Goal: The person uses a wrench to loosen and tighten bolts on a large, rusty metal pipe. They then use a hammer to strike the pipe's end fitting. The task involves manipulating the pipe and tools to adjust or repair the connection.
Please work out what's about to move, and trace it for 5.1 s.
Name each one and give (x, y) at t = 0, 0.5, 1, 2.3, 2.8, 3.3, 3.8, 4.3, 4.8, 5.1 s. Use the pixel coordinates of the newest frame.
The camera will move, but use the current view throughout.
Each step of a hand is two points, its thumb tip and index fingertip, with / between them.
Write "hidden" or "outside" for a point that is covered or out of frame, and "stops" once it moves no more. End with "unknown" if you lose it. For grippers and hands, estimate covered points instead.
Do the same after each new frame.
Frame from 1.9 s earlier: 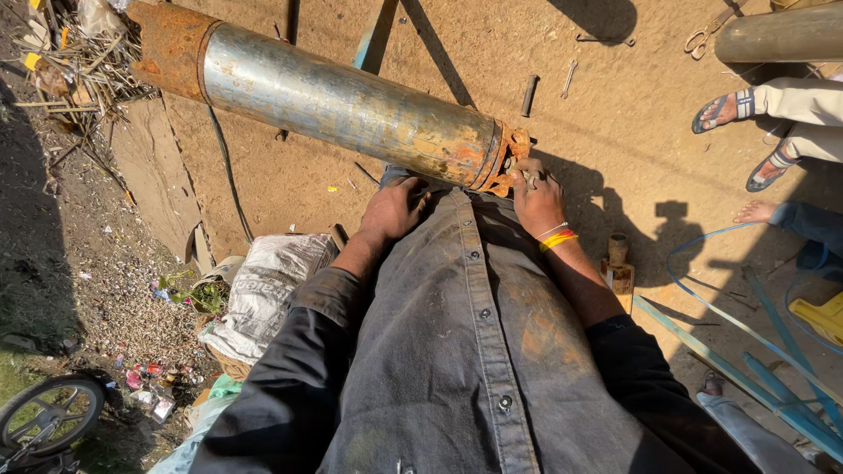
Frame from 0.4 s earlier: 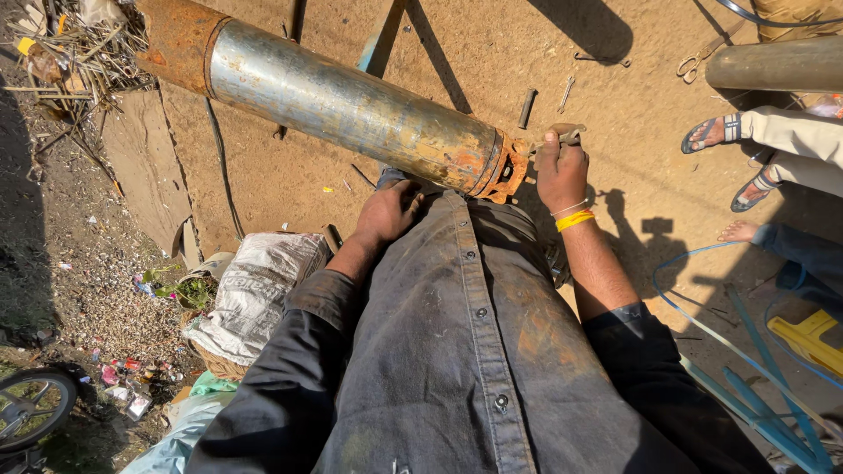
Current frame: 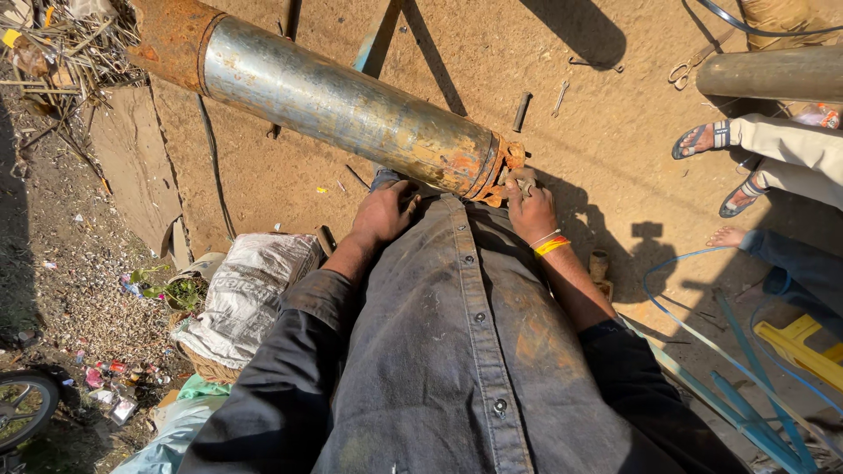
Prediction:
open-ended steel wrench: (522, 183) (528, 171) (542, 121) (528, 170) (537, 181) (524, 185) (531, 182) (532, 140) (526, 182) (533, 138)
right hand: (512, 177)/(514, 173) (523, 173)/(525, 170) (548, 114)/(541, 127) (521, 161)/(523, 155) (533, 178)/(534, 175) (517, 181)/(521, 176) (526, 177)/(528, 175) (521, 143)/(526, 153) (512, 191)/(516, 185) (527, 131)/(532, 146)

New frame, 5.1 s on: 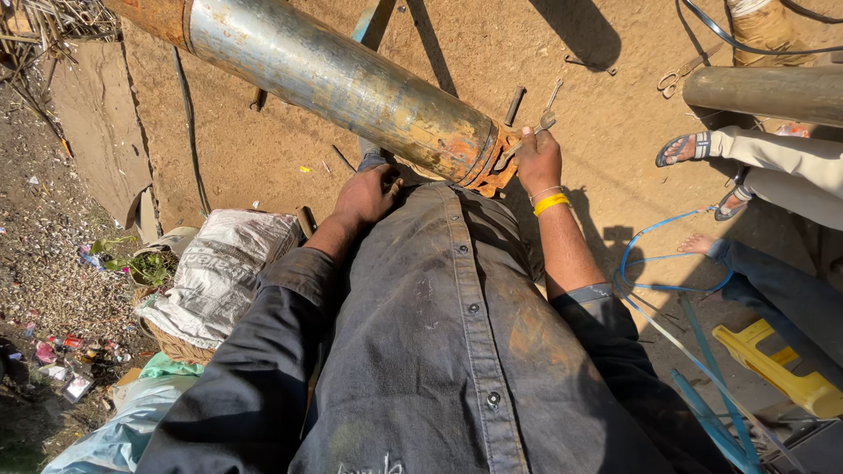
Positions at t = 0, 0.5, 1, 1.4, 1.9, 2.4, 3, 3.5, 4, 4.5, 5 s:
open-ended steel wrench: (528, 140) (516, 187) (616, 120) (543, 233) (520, 201) (513, 195) (529, 156) (515, 178) (517, 187) (556, 170) (513, 160)
left hand: (398, 191)/(391, 174) (401, 186)/(392, 170) (442, 180)/(443, 161) (480, 164)/(476, 164) (475, 169)/(471, 158) (425, 178)/(438, 108) (430, 169)/(441, 103) (429, 168)/(442, 103) (431, 170)/(443, 105) stops
right hand: (523, 132)/(525, 147) (503, 184)/(505, 183) (614, 113)/(590, 119) (550, 218)/(539, 219) (519, 209)/(515, 212) (511, 198)/(511, 191) (537, 142)/(527, 154) (514, 162)/(518, 163) (515, 186)/(511, 187) (553, 141)/(541, 155) (506, 149)/(507, 160)

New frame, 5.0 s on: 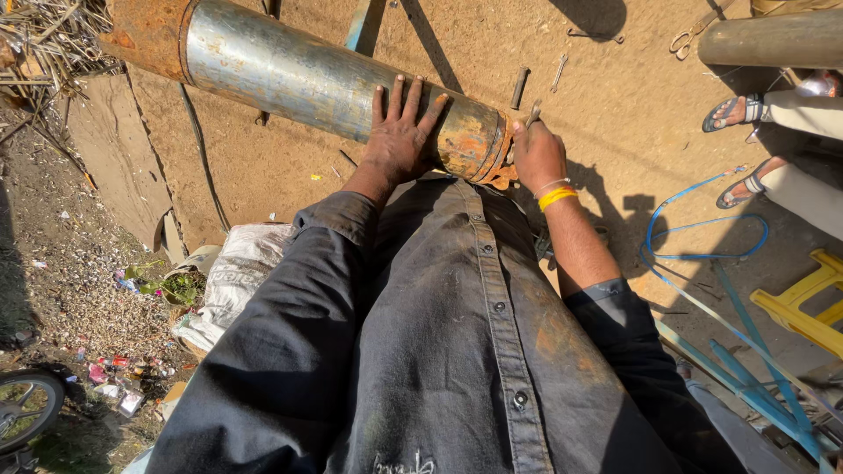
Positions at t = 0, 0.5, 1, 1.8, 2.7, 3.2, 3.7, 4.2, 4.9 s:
open-ended steel wrench: (526, 132) (531, 170) (569, 131) (532, 165) (518, 164) (535, 142) (541, 166) (559, 154) (571, 149)
left hand: (440, 158)/(442, 94) (439, 159)/(444, 92) (442, 166)/(445, 98) (436, 162)/(439, 99) (449, 164)/(460, 98) (435, 182)/(429, 105) (450, 166)/(451, 92) stops
right hand: (516, 121)/(519, 132) (521, 167)/(518, 170) (556, 126)/(549, 150) (524, 166)/(519, 168) (512, 148)/(507, 176) (533, 126)/(521, 153) (533, 162)/(528, 160) (552, 145)/(547, 147) (568, 131)/(555, 151)

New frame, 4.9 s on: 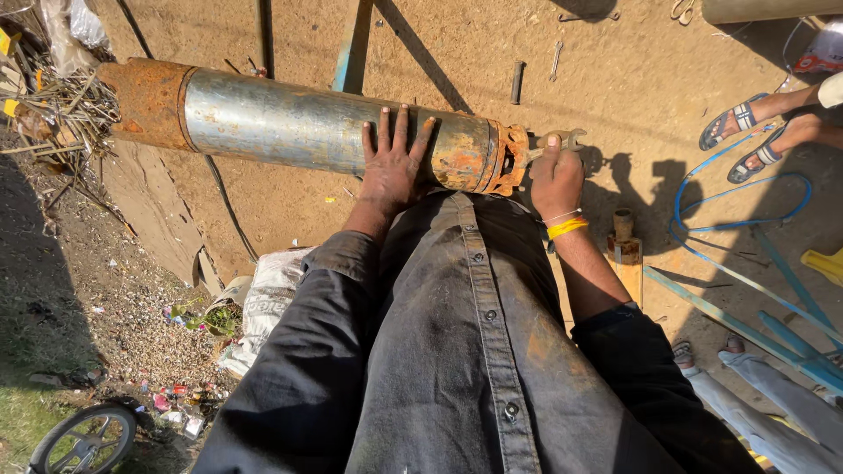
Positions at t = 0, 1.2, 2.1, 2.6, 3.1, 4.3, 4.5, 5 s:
open-ended steel wrench: (552, 149) (524, 169) (520, 185) (524, 120) (523, 180) (522, 113) (525, 155) (514, 152)
right hand: (545, 132)/(537, 151) (516, 164)/(516, 160) (509, 180)/(510, 175) (522, 106)/(522, 120) (513, 180)/(514, 175) (516, 114)/(524, 129) (519, 156)/(513, 177) (506, 156)/(508, 150)

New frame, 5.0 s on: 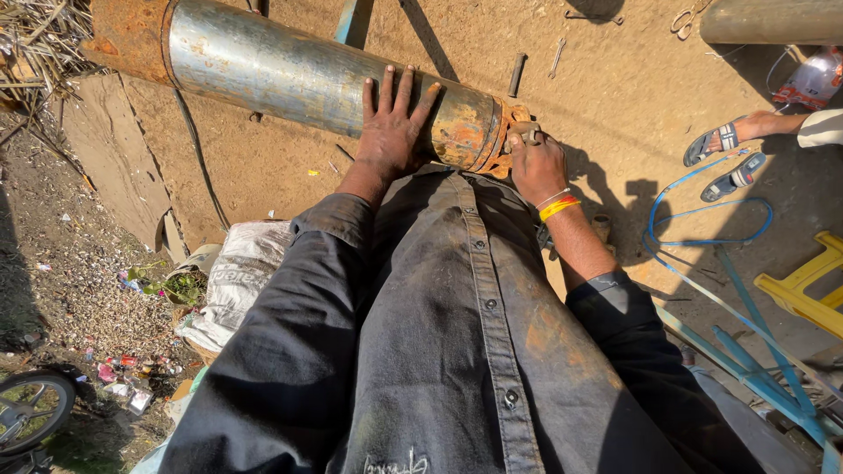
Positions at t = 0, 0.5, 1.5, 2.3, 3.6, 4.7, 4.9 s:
open-ended steel wrench: (524, 136) (524, 160) (537, 130) (536, 151) (551, 118) (543, 130) (535, 158)
right hand: (516, 139)/(518, 133) (514, 151)/(516, 149) (537, 115)/(534, 116) (531, 139)/(526, 143) (556, 98)/(550, 115) (539, 138)/(541, 165) (525, 155)/(522, 154)

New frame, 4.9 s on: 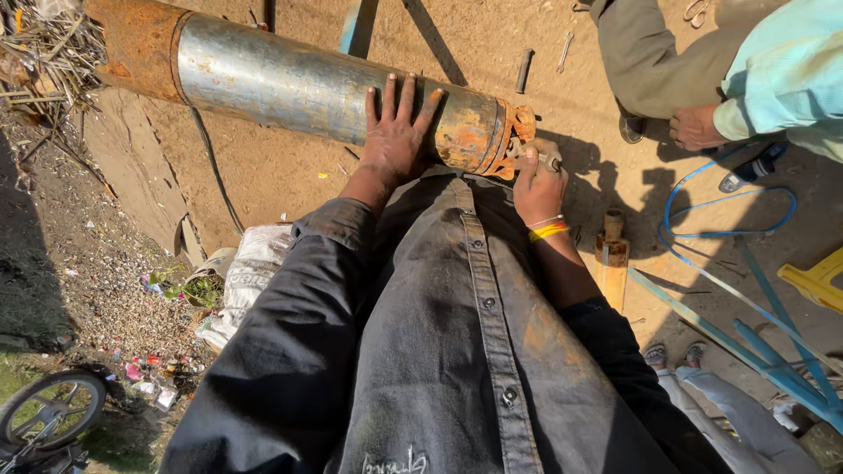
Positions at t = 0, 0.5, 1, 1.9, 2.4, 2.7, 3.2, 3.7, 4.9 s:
open-ended steel wrench: (537, 158) (529, 148) (542, 126) (556, 132) (549, 133) (541, 122) (571, 100) (552, 149) (556, 92)
left hand: (432, 158)/(435, 96) (438, 156)/(445, 83) (432, 132)/(453, 79) (437, 124)/(467, 64) (434, 147)/(452, 77) (440, 133)/(464, 79) (444, 120)/(462, 87) (439, 134)/(461, 82) (444, 148)/(460, 76)
right hand: (527, 155)/(525, 154) (513, 144)/(515, 144) (574, 93)/(542, 120) (600, 124)/(571, 145) (574, 136)/(543, 164) (569, 101)/(537, 132) (613, 22)/(592, 72) (570, 141)/(556, 163) (611, 43)/(588, 86)

